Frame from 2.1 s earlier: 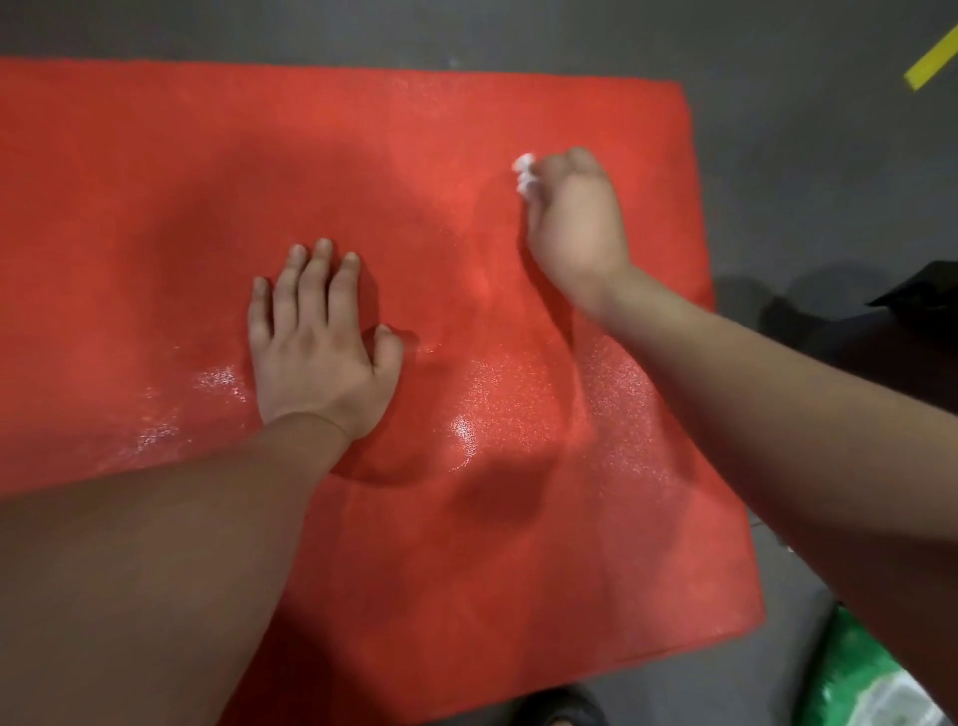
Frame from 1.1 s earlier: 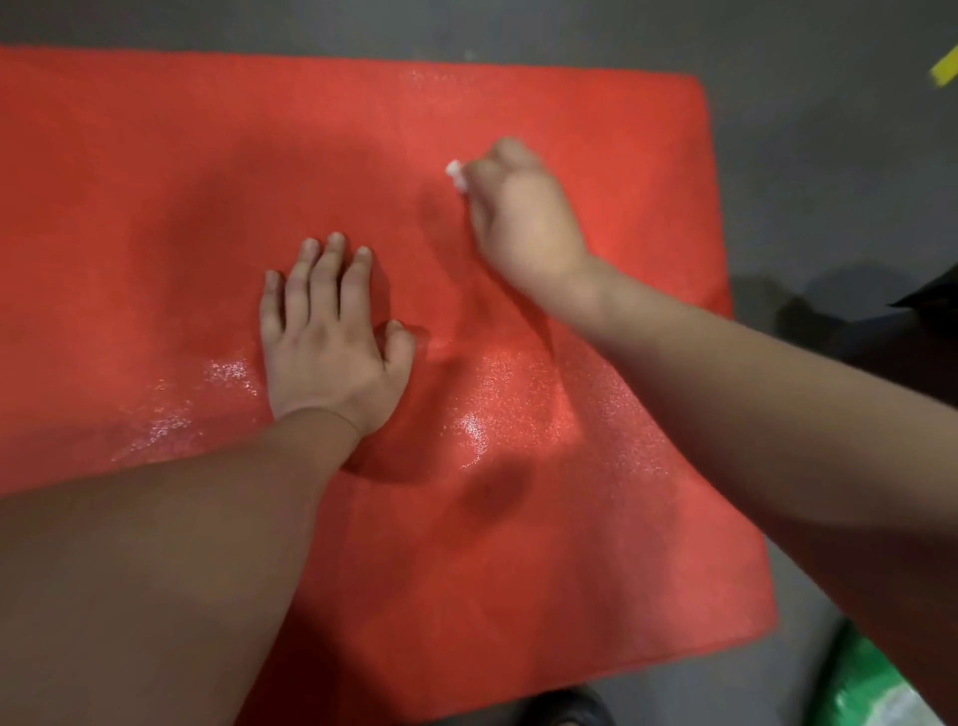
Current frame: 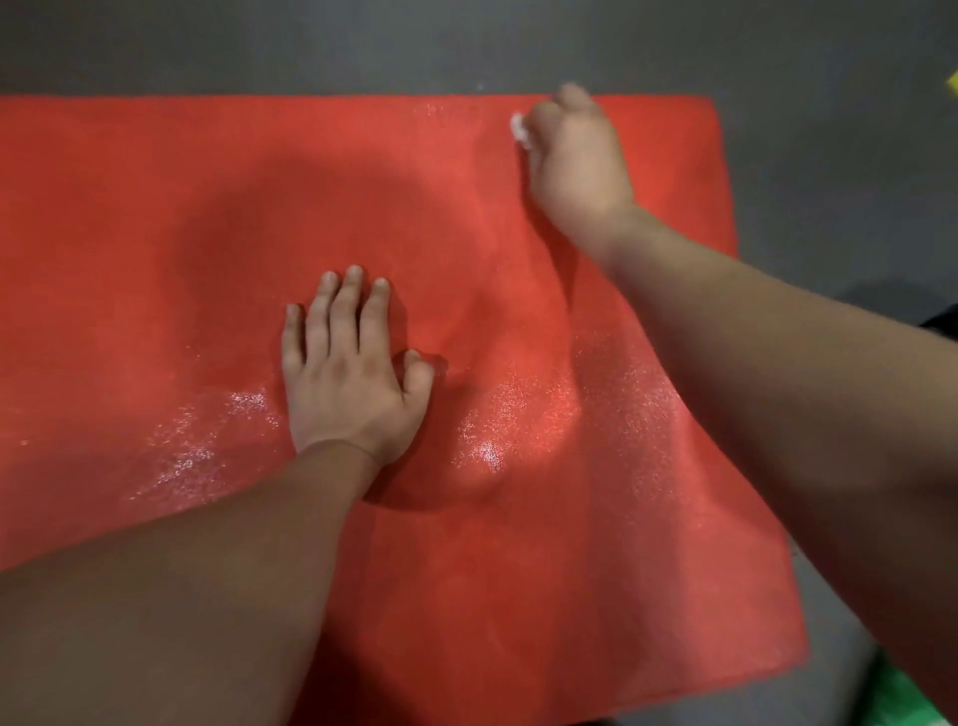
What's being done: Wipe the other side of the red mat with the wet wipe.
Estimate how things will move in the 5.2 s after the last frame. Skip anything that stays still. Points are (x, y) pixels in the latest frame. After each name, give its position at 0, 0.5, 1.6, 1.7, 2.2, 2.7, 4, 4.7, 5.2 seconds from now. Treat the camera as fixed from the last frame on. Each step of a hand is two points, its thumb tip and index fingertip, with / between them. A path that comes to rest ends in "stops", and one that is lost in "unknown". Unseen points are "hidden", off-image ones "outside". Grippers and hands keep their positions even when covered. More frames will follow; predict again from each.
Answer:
small crumpled white wet wipe: (519, 129) (457, 103) (465, 170) (439, 231) (515, 241) (491, 218) (463, 356) (524, 378) (539, 428)
right hand: (529, 124)/(535, 152) (474, 108)/(473, 127) (487, 189)/(484, 202) (456, 240)/(458, 248) (528, 253)/(527, 263) (514, 232)/(497, 235) (483, 370)/(463, 357) (546, 387)/(523, 376) (564, 435)/(542, 425)

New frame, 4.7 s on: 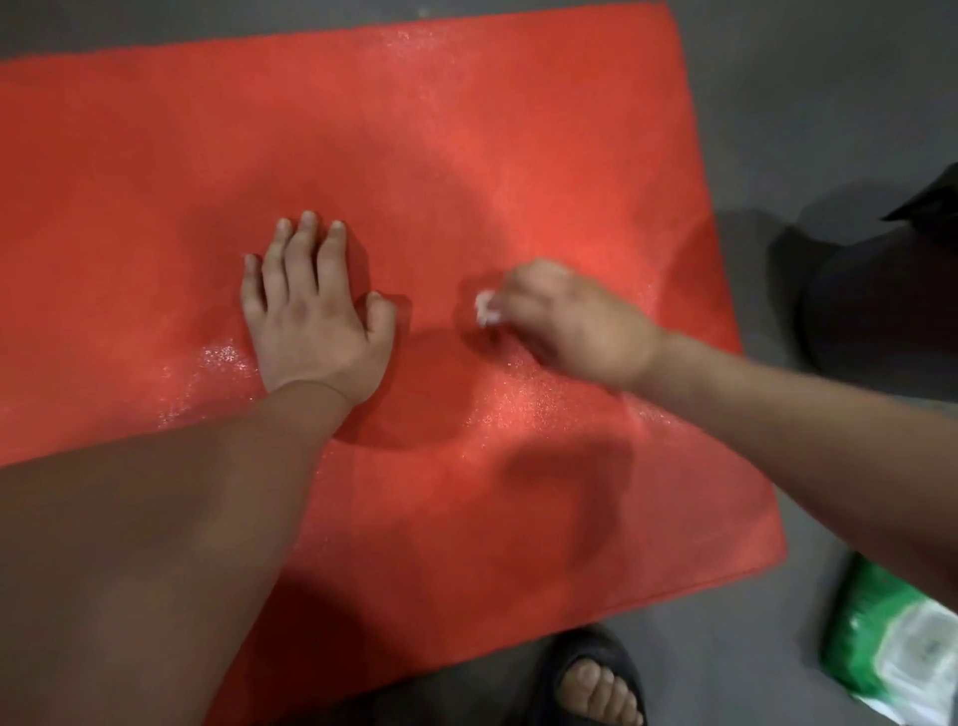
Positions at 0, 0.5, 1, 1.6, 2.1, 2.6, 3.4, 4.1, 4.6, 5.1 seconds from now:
small crumpled white wet wipe: (486, 308) (505, 357) (501, 402) (622, 308) (614, 285) (559, 279) (451, 394) (435, 334) (488, 549) (555, 529)
left hand: (372, 293)/(326, 224) (374, 293)/(326, 227) (379, 299)/(328, 233) (446, 468)/(393, 387) (450, 473)/(393, 390) (451, 474)/(394, 390) (450, 473)/(390, 390) (447, 470)/(390, 387) (427, 473)/(394, 394) (442, 565)/(399, 476)
right hand: (508, 316)/(485, 307) (529, 361)/(508, 353) (528, 415)/(503, 409) (644, 333)/(623, 314) (636, 299)/(623, 292) (579, 292)/(565, 286) (485, 400)/(454, 400) (464, 342)/(442, 340) (516, 558)/(489, 553) (572, 528)/(573, 516)

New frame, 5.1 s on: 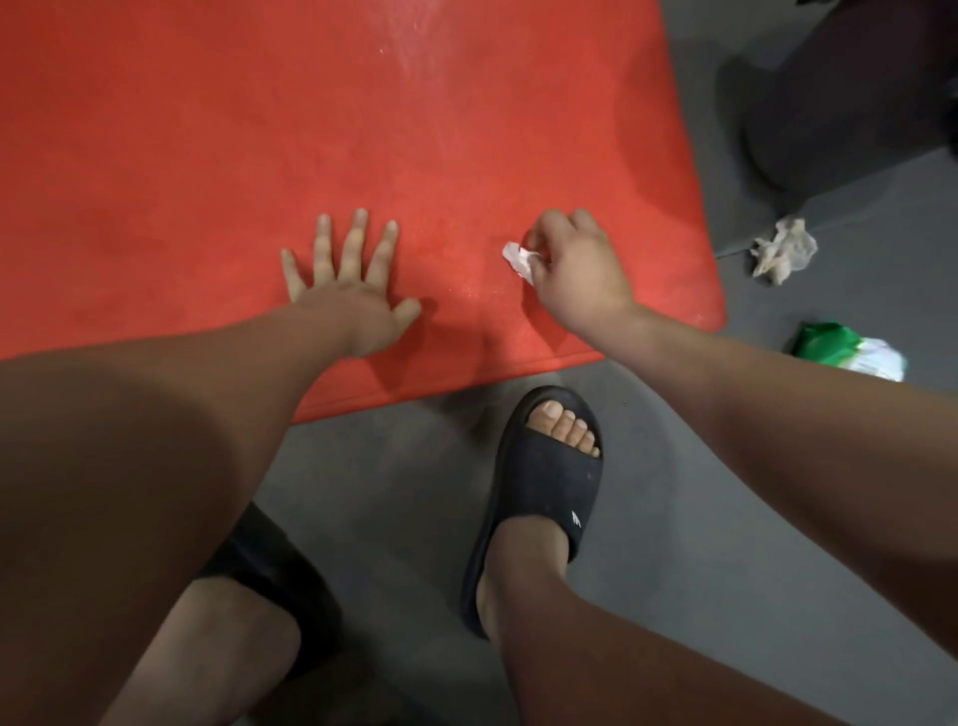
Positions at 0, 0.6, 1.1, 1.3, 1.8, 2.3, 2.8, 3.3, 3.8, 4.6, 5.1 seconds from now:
small crumpled white wet wipe: (519, 260) (500, 148) (462, 263) (456, 251) (423, 250) (382, 110) (448, 239) (417, 308) (473, 198) (403, 317) (410, 358)
left hand: (424, 301)/(389, 225) (419, 300)/(386, 224) (419, 299)/(385, 223) (420, 300)/(387, 223) (418, 301)/(387, 223) (419, 303)/(386, 222) (417, 296)/(383, 220) (382, 304)/(375, 236) (390, 351)/(360, 282) stops
right hand: (532, 252)/(535, 252) (510, 149)/(514, 153) (473, 270)/(479, 273) (470, 253)/(469, 252) (438, 249)/(434, 259) (383, 108)/(400, 132) (463, 238)/(459, 246) (432, 310)/(418, 318) (490, 204)/(480, 208) (420, 318)/(412, 328) (420, 367)/(420, 370)

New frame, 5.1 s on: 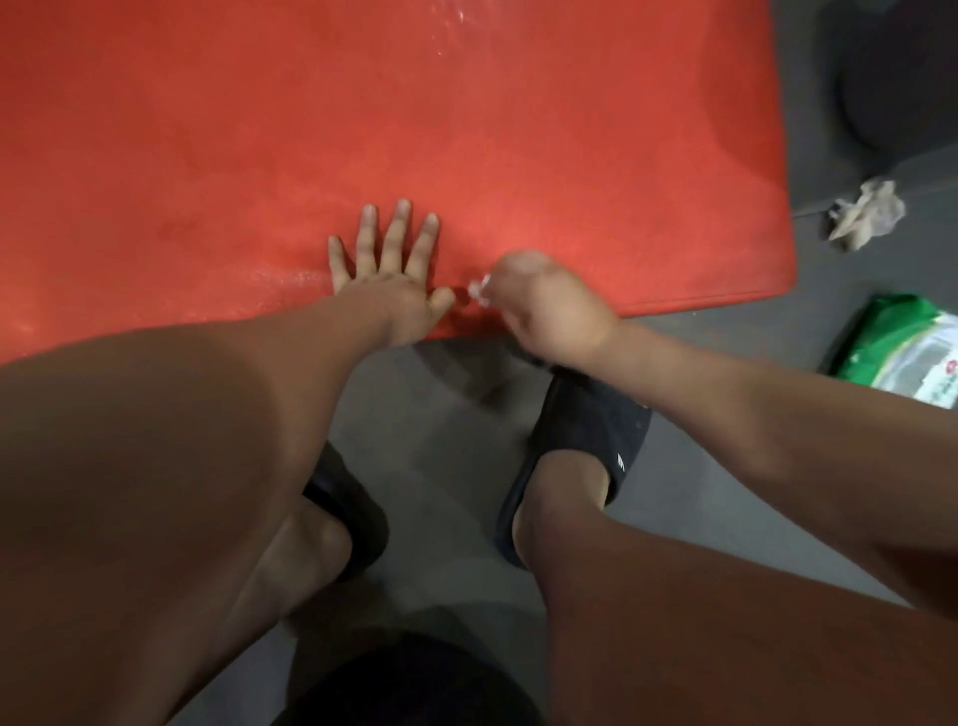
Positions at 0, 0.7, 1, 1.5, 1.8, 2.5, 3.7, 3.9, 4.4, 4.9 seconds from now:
small crumpled white wet wipe: (479, 289) (599, 253) (505, 307) (543, 282) (676, 227) (457, 230) (396, 289) (410, 134) (377, 120) (361, 179)
left hand: (451, 290)/(428, 218) (459, 289)/(429, 216) (459, 290)/(430, 216) (456, 287)/(429, 215) (456, 287)/(428, 213) (341, 199)/(313, 136) (336, 196)/(302, 136) (334, 195)/(300, 132) stops
right hand: (490, 296)/(486, 303) (610, 277)/(612, 263) (526, 318)/(522, 316) (566, 296)/(562, 297) (686, 252)/(681, 243) (477, 248)/(463, 237) (415, 287)/(402, 283) (415, 128)/(431, 138) (386, 109)/(388, 120) (371, 176)/(368, 175)

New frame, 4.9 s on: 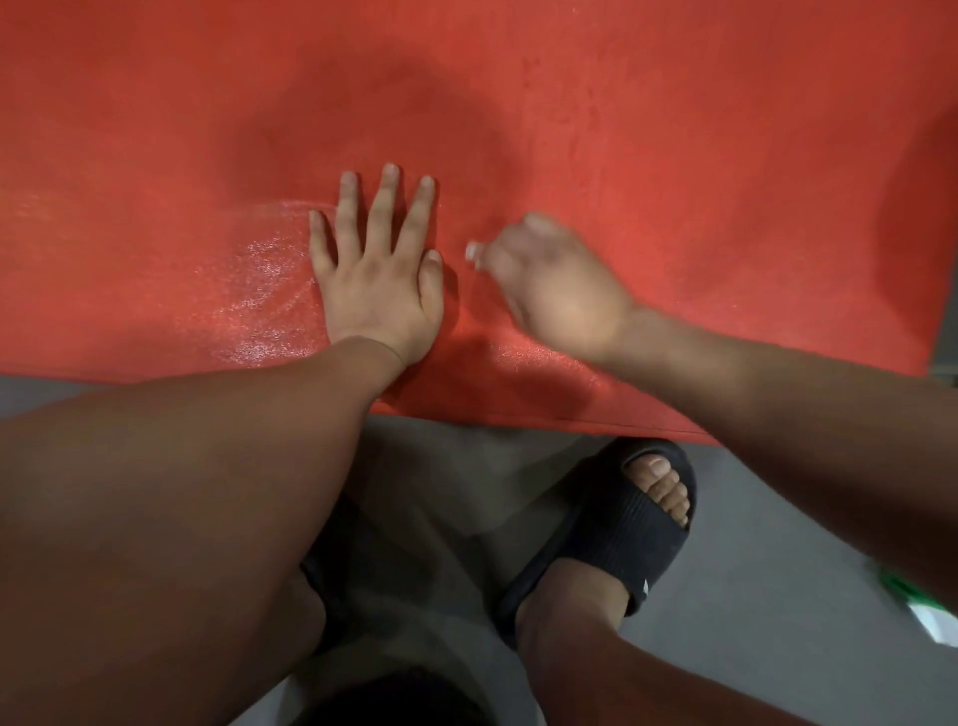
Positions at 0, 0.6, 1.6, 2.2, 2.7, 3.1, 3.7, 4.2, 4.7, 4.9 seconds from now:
small crumpled white wet wipe: (474, 253) (505, 403) (646, 68) (525, 177) (511, 170) (499, 141) (500, 42) (491, 14) (514, 118) outside
left hand: (428, 255)/(418, 178) (428, 254)/(418, 177) (436, 106)/(399, 34) stops
right hand: (490, 256)/(482, 246) (524, 403)/(512, 395) (653, 77)/(658, 90) (539, 181)/(536, 177) (532, 178)/(523, 167) (519, 152)/(512, 141) (515, 49)/(512, 53) (505, 17)/(500, 26) (530, 113)/(533, 118) outside

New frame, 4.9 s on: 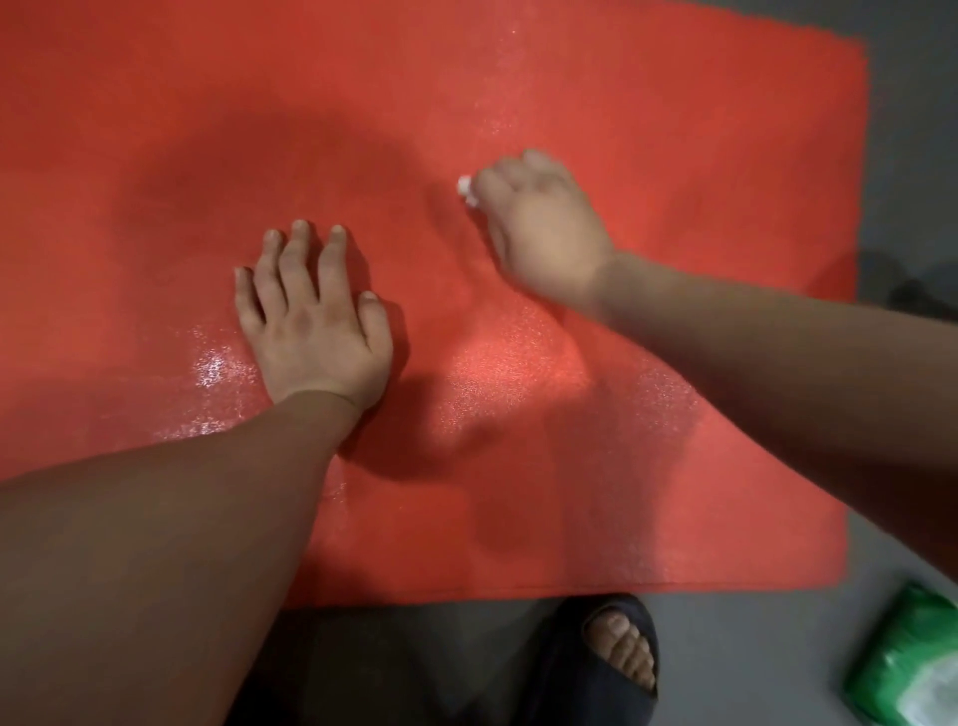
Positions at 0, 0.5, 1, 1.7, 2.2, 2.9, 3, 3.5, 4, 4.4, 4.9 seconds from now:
small crumpled white wet wipe: (467, 190) (538, 160) (533, 219) (558, 135) (563, 86) (437, 146) (464, 130) (496, 34) outside outside outside
right hand: (482, 197)/(481, 198) (551, 173)/(549, 179) (545, 230)/(548, 236) (566, 134)/(574, 145) (571, 88)/(582, 99) (458, 160)/(456, 162) (483, 133)/(490, 135) (504, 34)/(517, 50) outside outside outside

